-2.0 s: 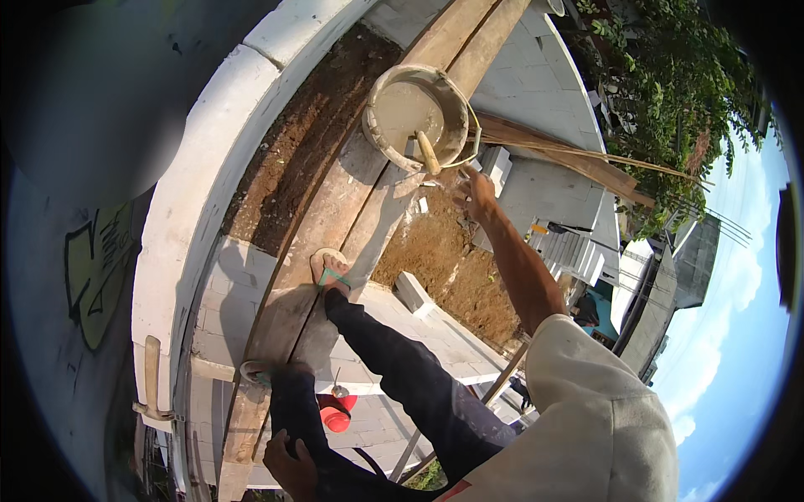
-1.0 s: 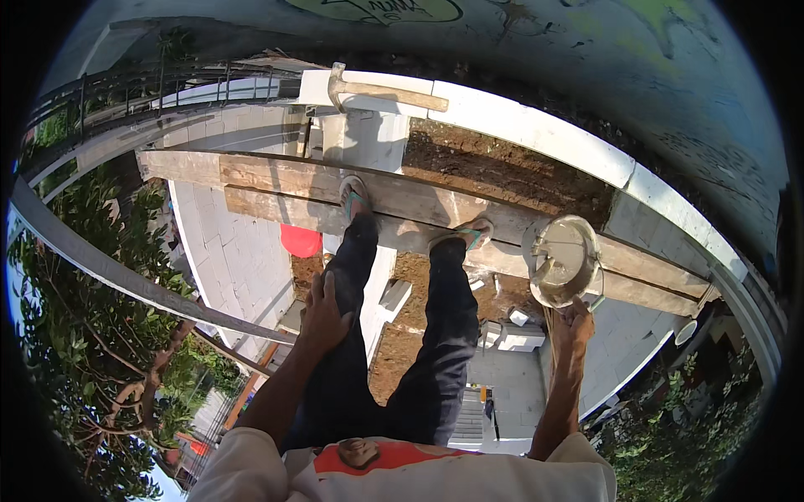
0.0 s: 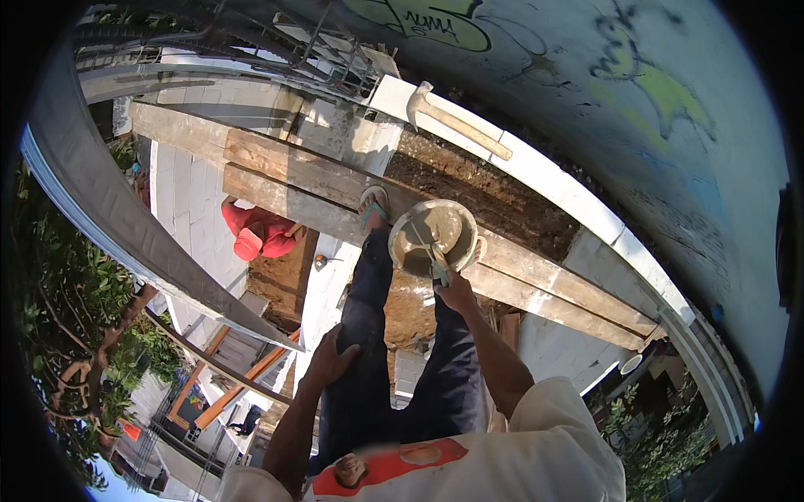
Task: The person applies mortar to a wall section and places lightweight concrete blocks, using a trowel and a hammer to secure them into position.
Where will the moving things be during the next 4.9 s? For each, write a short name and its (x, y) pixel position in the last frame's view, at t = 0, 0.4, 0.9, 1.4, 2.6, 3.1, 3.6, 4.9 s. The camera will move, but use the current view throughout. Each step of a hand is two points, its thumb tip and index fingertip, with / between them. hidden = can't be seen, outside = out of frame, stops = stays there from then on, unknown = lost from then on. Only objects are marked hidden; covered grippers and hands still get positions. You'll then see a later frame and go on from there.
mortar bucket with wire handle: (433, 240) (432, 256) (426, 245) stops
wooden-handled trowel: (430, 246) (434, 259) (445, 262) stops
left hand: (356, 348)/(336, 324) (386, 386)/(370, 364) (377, 400)/(369, 380) (350, 393)/(348, 377) (339, 394)/(341, 387) (338, 391)/(341, 380) (308, 393)/(316, 390) (268, 415)/(267, 403)
right hand: (433, 289)/(443, 275) (448, 296)/(455, 269) unknown

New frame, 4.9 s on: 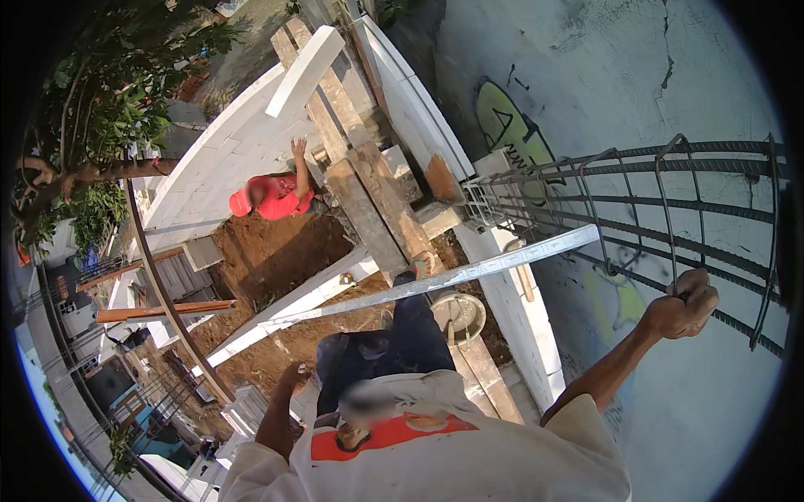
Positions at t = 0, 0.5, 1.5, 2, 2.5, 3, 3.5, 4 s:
left hand: (312, 373)/(305, 363) (428, 310)/(417, 264) (410, 180)/(410, 158) (534, 99)/(542, 72) (561, 139)/(573, 127) (397, 126)/(399, 117) (352, 181)/(349, 175) (379, 184)/(382, 173)
right hand: (710, 290)/(686, 296) (697, 307)/(667, 307) (706, 293)/(678, 296) (689, 256)/(686, 267) (682, 254)/(685, 267) (700, 262)/(679, 269) (694, 260)/(675, 280) (697, 255)/(692, 276)

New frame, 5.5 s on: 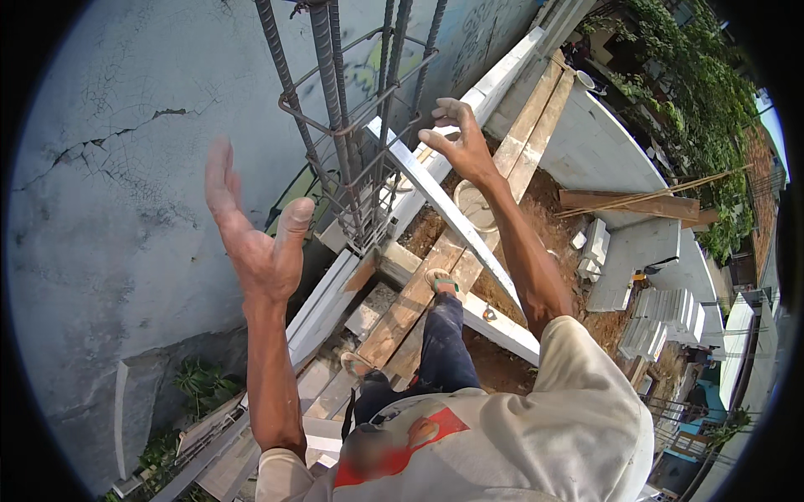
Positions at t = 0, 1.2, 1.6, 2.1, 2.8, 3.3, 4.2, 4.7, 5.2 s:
mortar bucket with wire handle: (477, 205) (477, 205) (477, 205) (477, 205) (477, 205) (477, 205) (477, 205) (472, 203) (464, 216)
left hand: (325, 200)/(233, 151) (253, 2)/outside outside outside (345, 335)/(319, 319) (406, 405)/(380, 411) (392, 376)/(367, 375) (396, 381)/(371, 379) (389, 387)/(364, 382)
right hand: (431, 131)/(452, 99) (437, 199)/(451, 185) (447, 193)/(462, 182) (450, 186)/(469, 175) (443, 343)/(450, 317) (443, 362)/(453, 331) (479, 227)/(477, 227) (495, 197)/(488, 190) (483, 217)/(483, 208)

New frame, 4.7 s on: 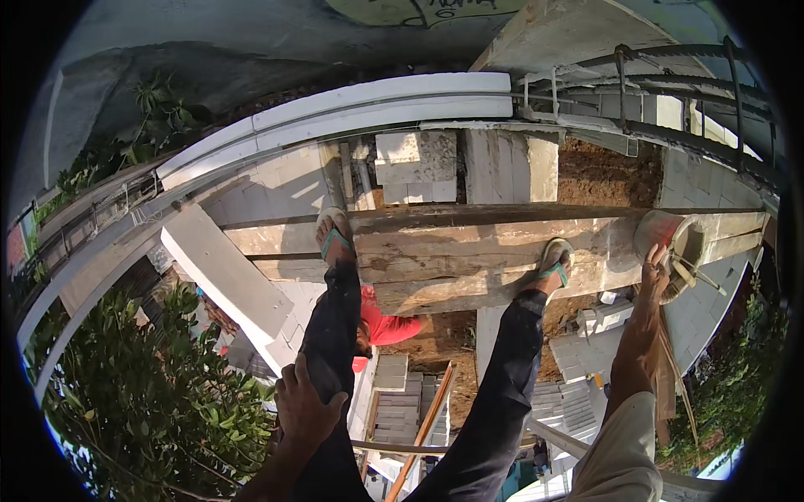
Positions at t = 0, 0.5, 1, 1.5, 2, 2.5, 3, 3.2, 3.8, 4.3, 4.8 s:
mortar bucket with wire handle: (668, 254) (646, 248) (607, 244) (576, 252) (573, 250) (572, 242) (574, 246) (577, 248) (570, 239) (518, 241) (521, 231)
wooden-handled trowel: (680, 267) (660, 262) (622, 255) (591, 266) (589, 264) (592, 257) (592, 260) (596, 263) (589, 255) (538, 254) (539, 250)
left hand: (340, 399)/(299, 357) (321, 400)/(281, 358) (304, 391)/(265, 348) (264, 374)/(232, 330) (259, 379)/(231, 335) (249, 369)/(226, 322) (249, 371)/(224, 327) (239, 373)/(214, 324) (203, 341)/(186, 291) (190, 237)/(195, 218) (281, 132)/(285, 105)
right hand: (670, 266)/(671, 249) (639, 261)/(644, 248) (587, 268)/(587, 260) (548, 273)/(549, 263) (546, 271)/(541, 271) (547, 268)/(542, 264) (546, 270)/(543, 259) (553, 273)/(547, 262) (540, 259)/(540, 254) (472, 271)/(464, 260) (440, 252)/(430, 248)

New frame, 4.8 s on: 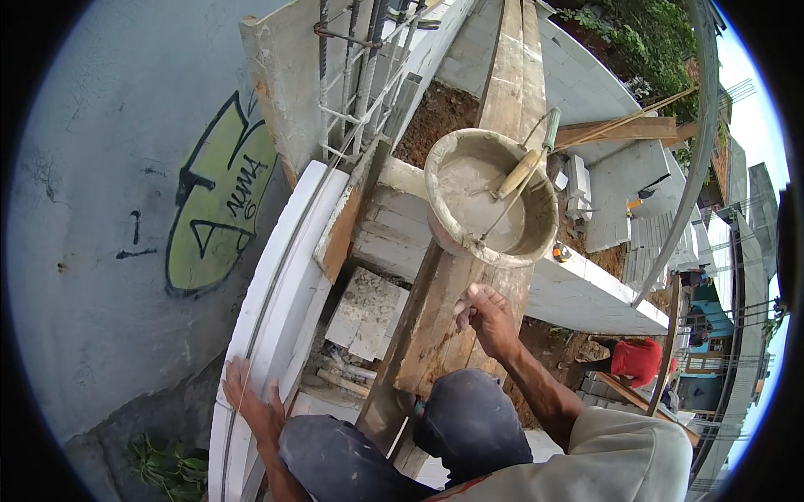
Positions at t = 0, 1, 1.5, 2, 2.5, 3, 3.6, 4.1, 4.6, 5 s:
mortar bucket with wire handle: (490, 198) (490, 198) (490, 198) (490, 198) (490, 198) (490, 198) (504, 217) (503, 236) stops
wooden-handled trowel: (510, 182) (510, 182) (510, 182) (510, 190) (507, 180) (532, 210) (540, 227) (556, 230) (567, 263) (389, 242)
left hand: (271, 384)/(246, 363) (282, 426)/(257, 385) (232, 381)/(212, 369) (236, 370)/(214, 361) (232, 372)/(214, 364) (449, 264)/(422, 253) (516, 251)/(482, 247) (483, 365)/(451, 299) (262, 379)/(241, 359) (236, 399)/(212, 390)
right hand: (475, 289)/(466, 299) (408, 349)/(404, 330) (575, 194)/(573, 193) (495, 166)/(502, 158) (535, 193)/(538, 172) (549, 232)/(558, 232) (568, 257)/(570, 255) (589, 282)/(594, 264) (565, 309)/(559, 307) (422, 311)/(426, 288)

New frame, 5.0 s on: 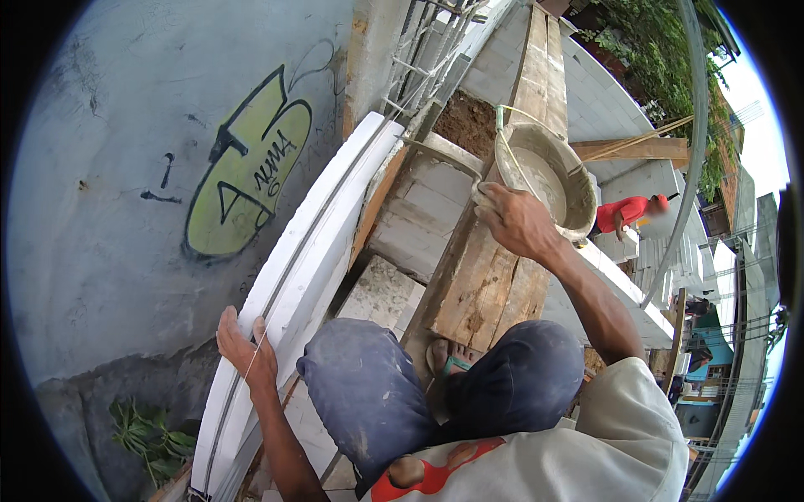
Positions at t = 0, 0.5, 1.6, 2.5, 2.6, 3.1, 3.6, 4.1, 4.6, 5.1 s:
wooden-handled trowel: (450, 161) (351, 164) (436, 245) (559, 186) (555, 184) (501, 178) (398, 146) (362, 193) (369, 204) (445, 215)
right hand: (485, 210)/(487, 193) (389, 195)/(389, 187) (473, 285)/(471, 287) (581, 215)/(580, 231) (572, 214)/(574, 230) (512, 216)/(519, 227) (394, 140)/(386, 149) (381, 221)/(369, 229) (376, 254)/(387, 241) (449, 274)/(460, 262)

